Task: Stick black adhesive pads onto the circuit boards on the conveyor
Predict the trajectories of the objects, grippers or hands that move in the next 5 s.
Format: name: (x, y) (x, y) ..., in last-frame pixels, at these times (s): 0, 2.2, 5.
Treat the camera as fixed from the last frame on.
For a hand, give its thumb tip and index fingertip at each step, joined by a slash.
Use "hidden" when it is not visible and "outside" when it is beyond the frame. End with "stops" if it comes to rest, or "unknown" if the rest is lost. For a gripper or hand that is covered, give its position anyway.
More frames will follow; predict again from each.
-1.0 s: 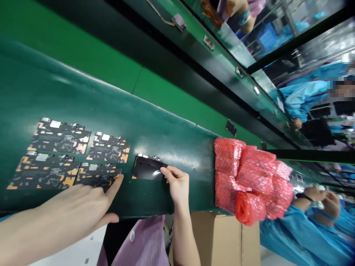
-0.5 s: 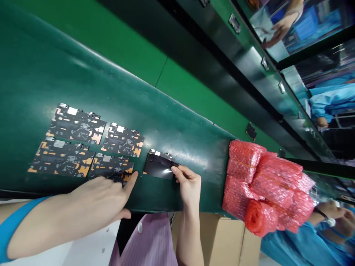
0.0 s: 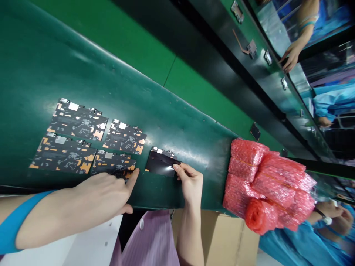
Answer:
black circuit board: (163, 163) (179, 165) hidden
white backing sheet with black adhesive pads: (86, 244) (115, 220) hidden
left hand: (123, 202)/(136, 172) (144, 177)/(148, 153) unknown
right hand: (174, 165)/(175, 173) (193, 167)/(187, 171) (231, 229)/(222, 246)

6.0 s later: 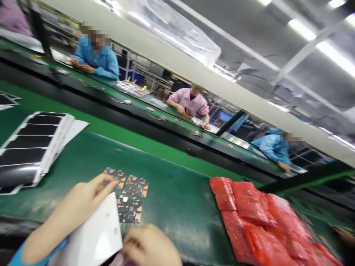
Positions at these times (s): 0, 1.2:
white backing sheet with black adhesive pads: (94, 235) (112, 231)
left hand: (110, 184)/(108, 186) (121, 217)/(127, 193)

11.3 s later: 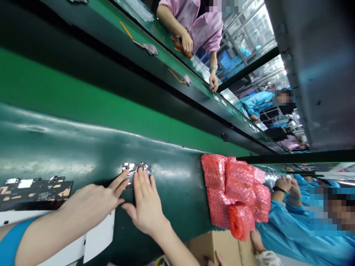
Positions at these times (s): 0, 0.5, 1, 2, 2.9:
black circuit board: (135, 180) (137, 173) (161, 143) stops
black circuit board: hidden (84, 231) (72, 242) (142, 195) (151, 223)
black circuit board: hidden hidden hidden (112, 191) (110, 215)
white backing sheet with black adhesive pads: (83, 238) outside outside outside (117, 243)
right hand: (122, 202)/(134, 173) (138, 176)/(139, 148) outside/(56, 245) (143, 209)/(134, 194) (150, 249)/(153, 242)

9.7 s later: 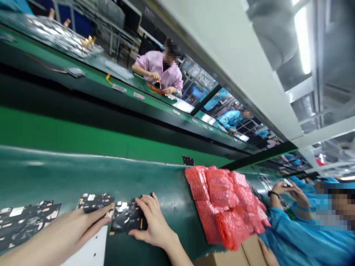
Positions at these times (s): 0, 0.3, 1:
black circuit board: (128, 216) (136, 170) (142, 158)
black circuit board: (97, 205) (97, 205) (118, 199)
right hand: (127, 240)/(134, 200) (139, 180)/(142, 157) (100, 244)/(101, 208)

